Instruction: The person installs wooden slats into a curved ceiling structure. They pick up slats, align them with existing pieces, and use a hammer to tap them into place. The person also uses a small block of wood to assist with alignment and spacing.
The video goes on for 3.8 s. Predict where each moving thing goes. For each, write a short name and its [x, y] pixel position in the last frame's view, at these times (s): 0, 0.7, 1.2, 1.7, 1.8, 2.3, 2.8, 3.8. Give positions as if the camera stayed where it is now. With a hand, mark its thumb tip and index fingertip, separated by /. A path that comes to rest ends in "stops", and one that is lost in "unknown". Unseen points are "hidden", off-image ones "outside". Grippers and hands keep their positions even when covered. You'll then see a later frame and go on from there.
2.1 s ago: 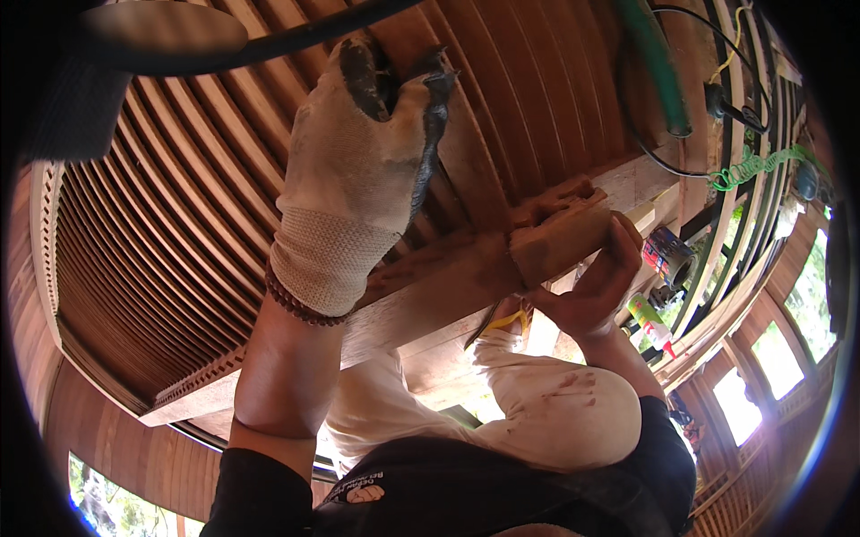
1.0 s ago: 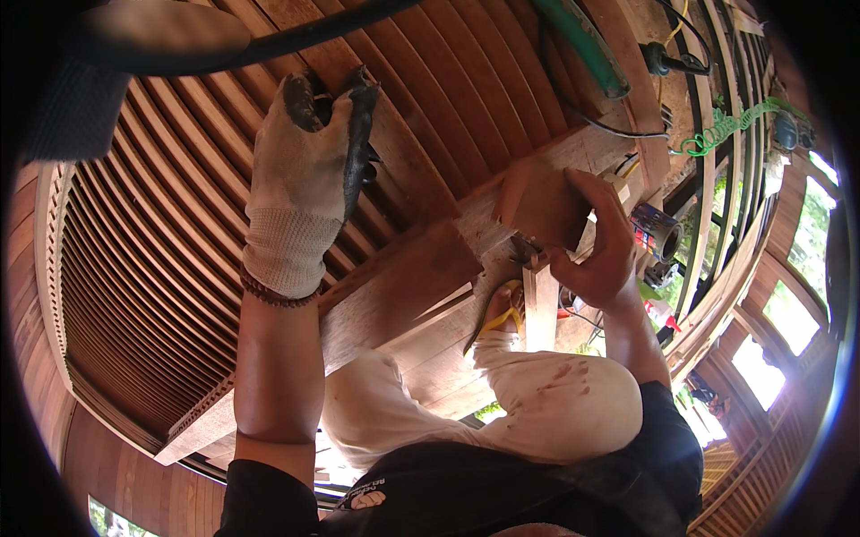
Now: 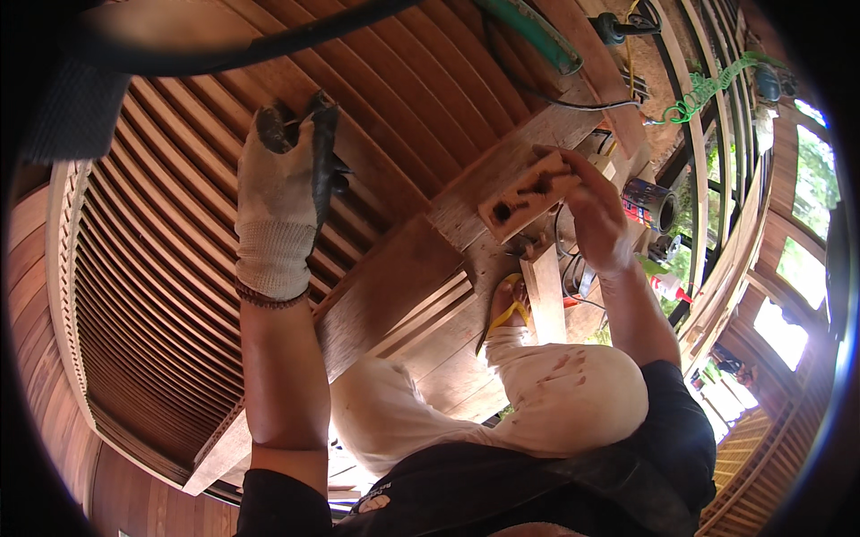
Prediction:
small mortised wooden block: [529, 196] [511, 187] [496, 196] [487, 197] [481, 201] [473, 206] [470, 205] [475, 200]
left hand: [319, 114]/[317, 121] [328, 116]/[317, 134] [335, 112]/[319, 130] [331, 111]/[316, 126] [325, 108]/[318, 126] [321, 112]/[317, 125] [305, 127]/[270, 119] [449, 252]/[413, 193]
right hand: [573, 181]/[544, 154] [511, 234]/[545, 144] [486, 248]/[530, 157] [489, 243]/[510, 160] [486, 238]/[483, 163] [481, 242]/[447, 191] [487, 241]/[458, 164] [488, 138]/[466, 131]

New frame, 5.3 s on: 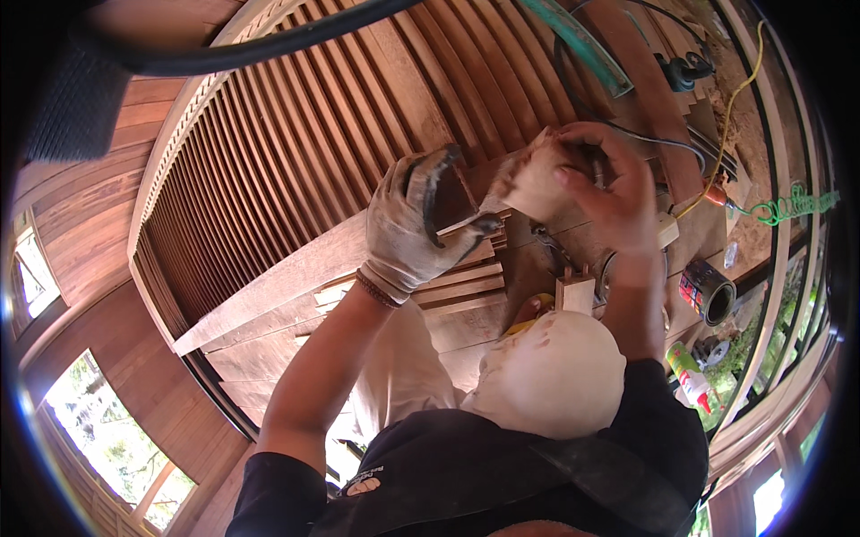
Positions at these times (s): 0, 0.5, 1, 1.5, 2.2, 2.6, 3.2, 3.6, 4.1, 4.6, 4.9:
small mortised wooden block: [535, 179] [553, 162] [541, 174] [524, 191] [517, 197] [519, 199] [521, 195] [520, 195] [510, 195] [508, 175] [508, 175]
left hand: [478, 222]/[459, 153] [451, 210]/[444, 157] [444, 207]/[441, 154] [462, 246]/[442, 172] [430, 102]/[434, 116] [431, 105]/[440, 120] [436, 107]/[444, 110] [438, 108]/[453, 121] [431, 110]/[439, 128] [484, 195]/[445, 128] [495, 225]/[467, 155]
right hand: [557, 177]/[554, 147] [552, 197]/[561, 137] [544, 184]/[547, 125] [536, 216]/[494, 158] [524, 225]/[486, 159] [525, 223]/[490, 159] [525, 210]/[488, 156] [526, 217]/[488, 158] [519, 220]/[481, 157] [509, 204]/[496, 105] [560, 100]/[515, 58]

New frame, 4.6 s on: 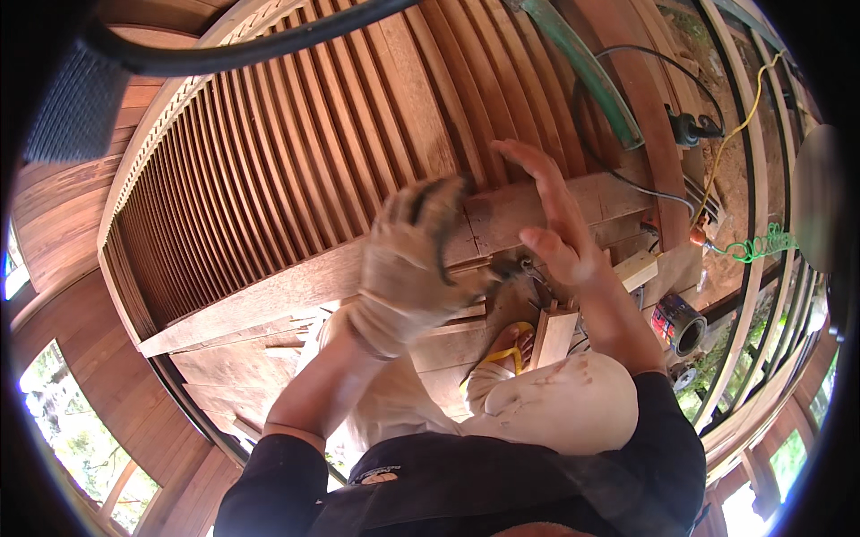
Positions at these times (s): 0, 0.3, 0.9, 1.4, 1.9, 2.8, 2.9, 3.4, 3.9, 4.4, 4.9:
small mortised wooden block: [504, 219] [504, 219] [504, 219] [504, 219] [504, 219] [504, 219] [504, 219] [504, 219] [504, 219] [522, 291] [510, 299]
wide wooden plank with tenons: [552, 338] [552, 338] [552, 338] [548, 341] [580, 321] [491, 54] [486, 51] [498, 52] [514, 70] [481, 64] [464, 70]
left hand: [486, 237]/[454, 164] [489, 262]/[470, 191] [477, 253]/[456, 172] [372, 266]/[326, 204] [395, 270]/[351, 197] [493, 250]/[457, 167] [494, 251]/[459, 170] [495, 254]/[460, 177] [502, 258]/[480, 188] [493, 314]/[506, 248] [490, 331]/[499, 255]
right hand: [515, 251]/[510, 146] [581, 156]/[537, 100] [614, 279]/[614, 274] [530, 388]/[564, 379] [536, 387]/[576, 361] [496, 102]/[548, 46] [489, 97]/[545, 42] [486, 95]/[537, 34] [521, 63]/[528, 33] [501, 80]/[513, 51] [485, 86]/[503, 53]

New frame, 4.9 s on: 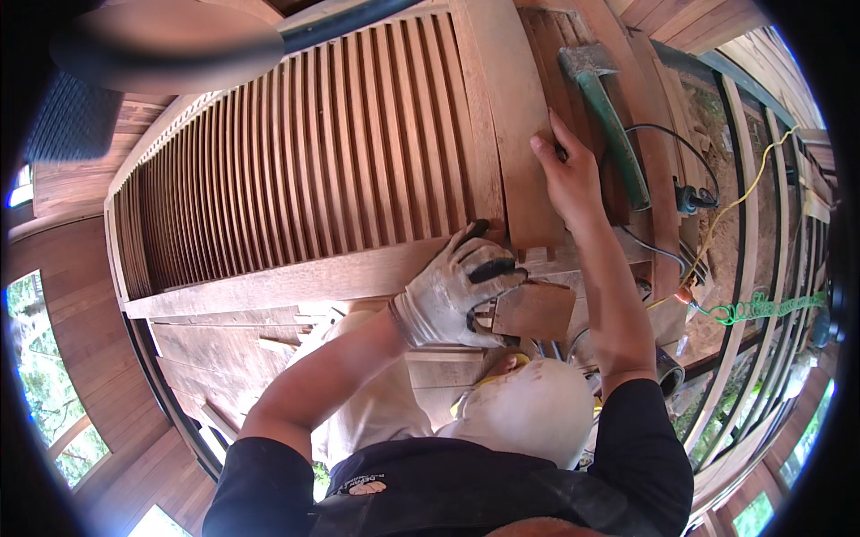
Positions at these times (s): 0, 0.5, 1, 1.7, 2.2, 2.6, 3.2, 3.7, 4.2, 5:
small mortised wooden block: [533, 310] [474, 268] [471, 268] outside outside outside outside outside outside [316, 55]
wide wooden plank with tenons: [517, 121] [521, 136] [513, 108] [512, 101] [515, 97] [523, 95] [526, 91] [522, 91] [519, 93] [524, 104]
left hand: [502, 344]/[523, 278] [463, 314]/[441, 241] [464, 315]/[449, 247] outside outside outside outside outside outside [470, 125]/[445, 127]
right hand: [534, 138]/[551, 113] [529, 135]/[552, 110] [529, 133]/[551, 115] [521, 131]/[539, 111] [535, 146]/[552, 120] [544, 138]/[559, 112] [549, 133]/[562, 110] [546, 131]/[560, 110] [545, 132]/[558, 112] [545, 116]/[556, 104]

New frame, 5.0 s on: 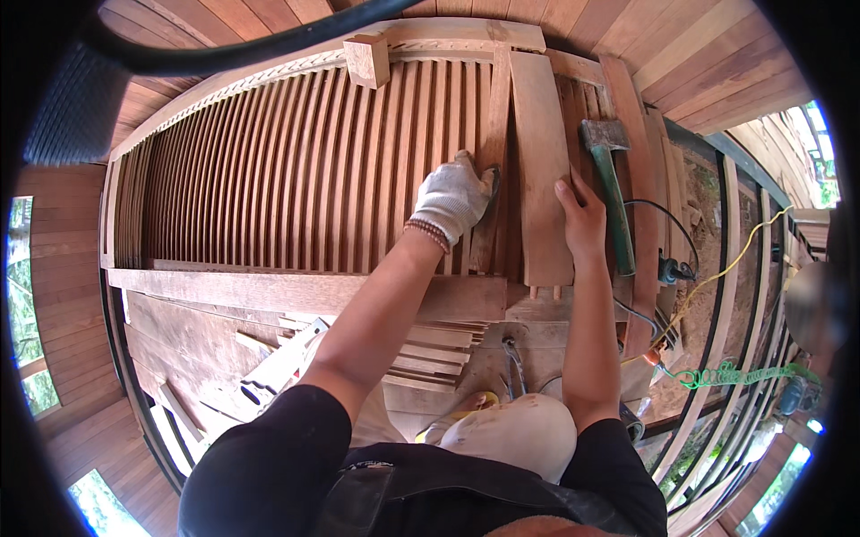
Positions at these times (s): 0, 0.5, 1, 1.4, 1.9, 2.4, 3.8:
wide wooden plank with tenons: [542, 168] [554, 169] [560, 168] [554, 169] [549, 184] [538, 169] [486, 166]
left hand: [487, 175]/[462, 171] [518, 183]/[509, 190] [523, 177]/[518, 186] [526, 197]/[509, 199] [535, 218]/[498, 202] [535, 213]/[503, 204] [439, 334]/[428, 266]
right hand: [556, 180]/[567, 169] [569, 178]/[579, 166] [568, 181]/[582, 170] [563, 179]/[577, 168] [557, 183]/[573, 169] [549, 194]/[573, 172] [490, 230]/[525, 208]

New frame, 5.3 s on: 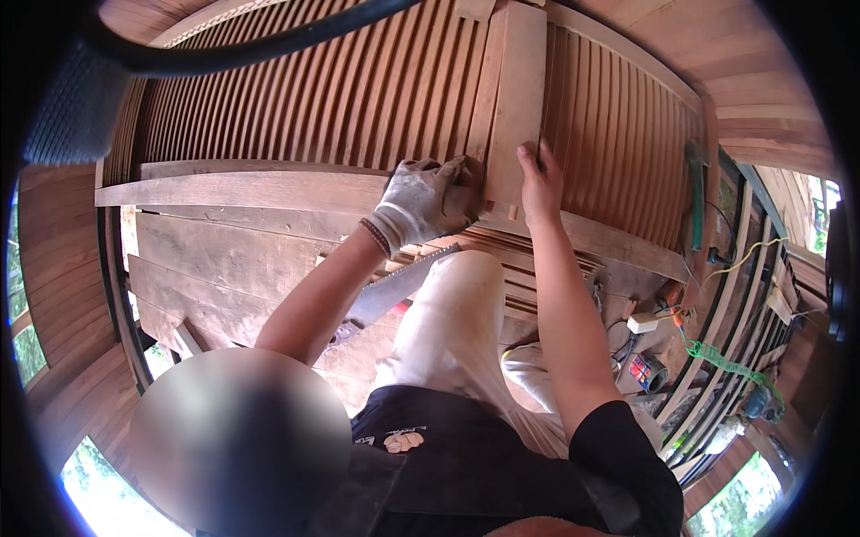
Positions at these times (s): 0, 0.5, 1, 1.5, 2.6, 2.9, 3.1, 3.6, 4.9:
left hand: [467, 218]/[458, 155] [466, 155]/[458, 154] [489, 159]/[487, 153] [483, 155]/[476, 150] [433, 233]/[431, 174] [436, 227]/[437, 173] [436, 227]/[435, 173] [432, 227]/[434, 171] [434, 221]/[436, 165]
right hand: [520, 144]/[530, 133] [513, 133]/[530, 128] [522, 132]/[544, 134] [514, 134]/[540, 130] [510, 138]/[532, 134] stops

